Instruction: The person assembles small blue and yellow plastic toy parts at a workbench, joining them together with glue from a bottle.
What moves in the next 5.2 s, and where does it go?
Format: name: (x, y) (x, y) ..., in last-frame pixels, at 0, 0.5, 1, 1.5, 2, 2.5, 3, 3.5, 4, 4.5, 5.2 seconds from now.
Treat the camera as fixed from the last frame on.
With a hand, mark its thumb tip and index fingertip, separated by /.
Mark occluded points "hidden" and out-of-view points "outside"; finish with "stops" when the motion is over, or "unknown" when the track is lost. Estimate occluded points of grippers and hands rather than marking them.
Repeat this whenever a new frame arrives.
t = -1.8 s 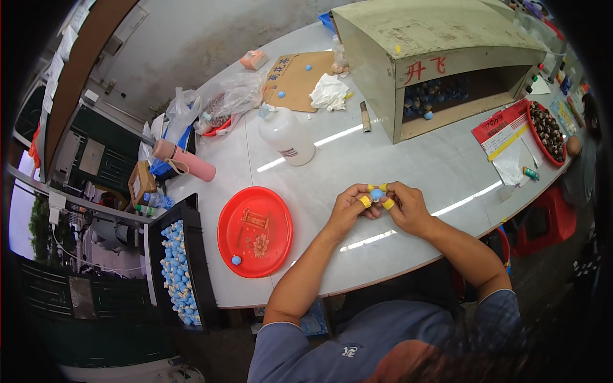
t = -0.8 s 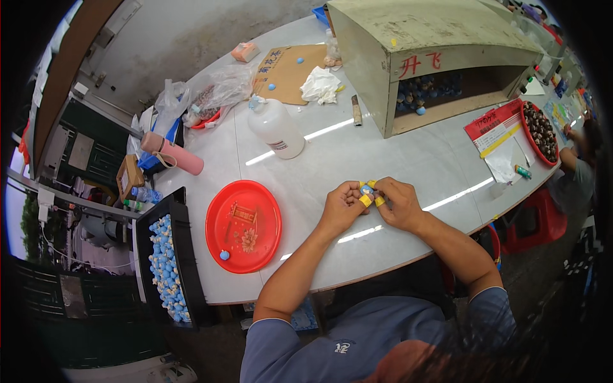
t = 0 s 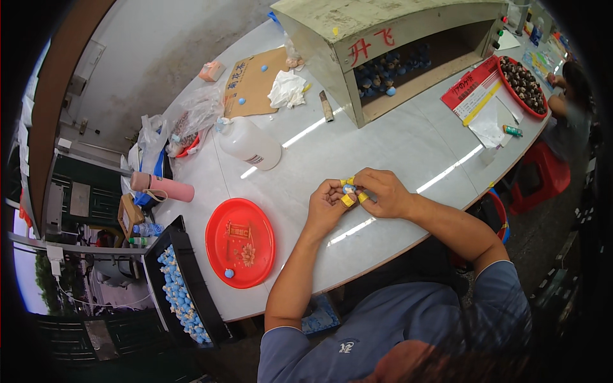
blue plastic toy cap: (349, 189) (353, 193) (353, 189) (352, 188) (354, 188) (356, 189) (358, 191) (364, 187) (402, 167) stops
right hand: (362, 194)/(360, 185) (359, 197)/(362, 192) (353, 190)/(356, 187) (361, 189)/(358, 183) (360, 187)/(358, 179) (353, 188)/(353, 181) (362, 190)/(354, 180) (367, 179)/(352, 174) (404, 158)/(397, 154) (419, 156)/(408, 149) (444, 181)/(441, 176)

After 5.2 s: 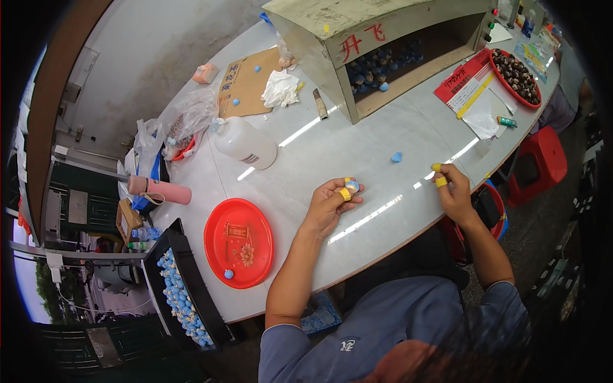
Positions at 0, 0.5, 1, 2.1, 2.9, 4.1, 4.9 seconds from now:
small blue and cream toy figure: (351, 187) (351, 192) (356, 192) (365, 200) hidden (359, 194) (348, 188)
small translucent glue bottle: (482, 148) (482, 148) (404, 165) (386, 200) (386, 202) (386, 205) (493, 147)
left hand: (351, 187)/(355, 180) (352, 192)/(355, 184) (354, 192)/(358, 184) (364, 200)/(368, 193) unknown
right hand: (440, 175)/(436, 170) (484, 152)/(505, 144) (404, 174)/(405, 158) (380, 202)/(382, 194) (379, 204)/(382, 194) (378, 206)/(382, 196) (485, 152)/(492, 145)

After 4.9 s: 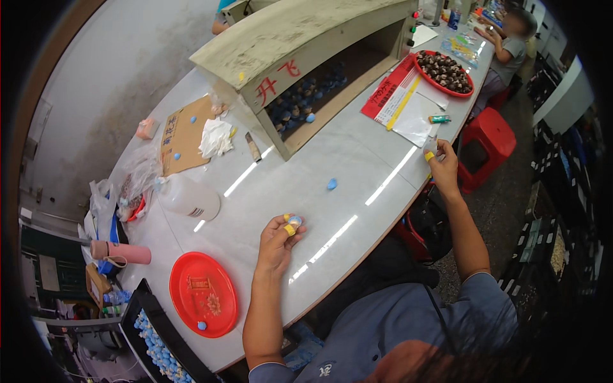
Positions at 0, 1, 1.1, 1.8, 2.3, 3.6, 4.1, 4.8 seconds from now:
small blue and cream toy figure: (295, 221) (302, 217) (301, 217) (292, 210) (288, 207) (294, 212) (294, 210) (297, 219)
left hand: (293, 223)/(294, 216) (300, 222)/(298, 213) (300, 222)/(298, 212) (295, 213)/(290, 208) (284, 210)/(285, 205) (290, 211)/(292, 206) (285, 210)/(294, 209) (291, 215)/(294, 217)
right hand: (426, 153)/(431, 144) (342, 94)/(344, 90) (342, 94)/(343, 90) (303, 208)/(301, 203) (304, 205)/(295, 195) (304, 208)/(297, 199) (296, 212)/(301, 205) (295, 206)/(306, 211)

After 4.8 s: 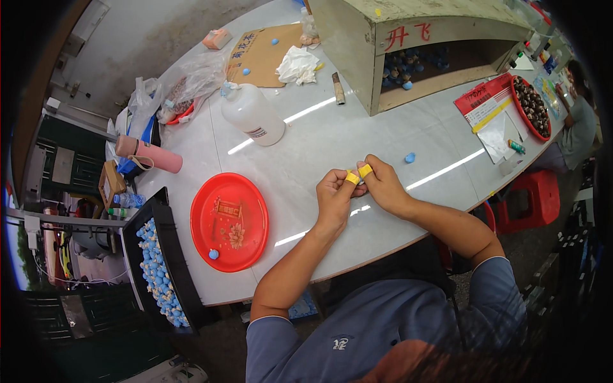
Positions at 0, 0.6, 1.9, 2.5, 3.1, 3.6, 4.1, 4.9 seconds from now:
right hand: (361, 164)/(368, 173) (364, 159)/(365, 167) (363, 175)/(361, 173) (366, 175)/(357, 167) (362, 174)/(358, 171) stops

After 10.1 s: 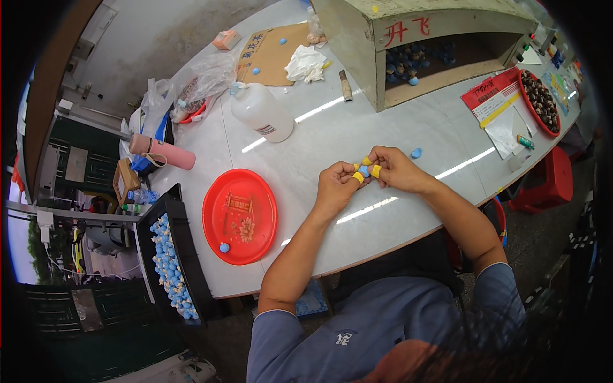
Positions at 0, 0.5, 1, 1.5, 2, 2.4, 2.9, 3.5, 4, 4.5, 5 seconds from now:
left hand: (360, 174)/(362, 168) (357, 164)/(359, 164) (357, 169)/(358, 164) (361, 172)/(357, 166) (355, 166)/(356, 163) (357, 169)/(356, 163) (358, 170)/(356, 164) (358, 170)/(356, 164) (357, 168)/(358, 163) (357, 166)/(359, 164) (357, 166)/(355, 154)
right hand: (369, 168)/(368, 167) (369, 166)/(367, 164) (370, 166)/(367, 159) (372, 169)/(369, 165) (368, 165)/(366, 161) (368, 165)/(368, 162) (369, 167)/(369, 165) (370, 168)/(368, 164) (370, 169)/(367, 162) (370, 165)/(367, 161) (372, 164)/(367, 154)

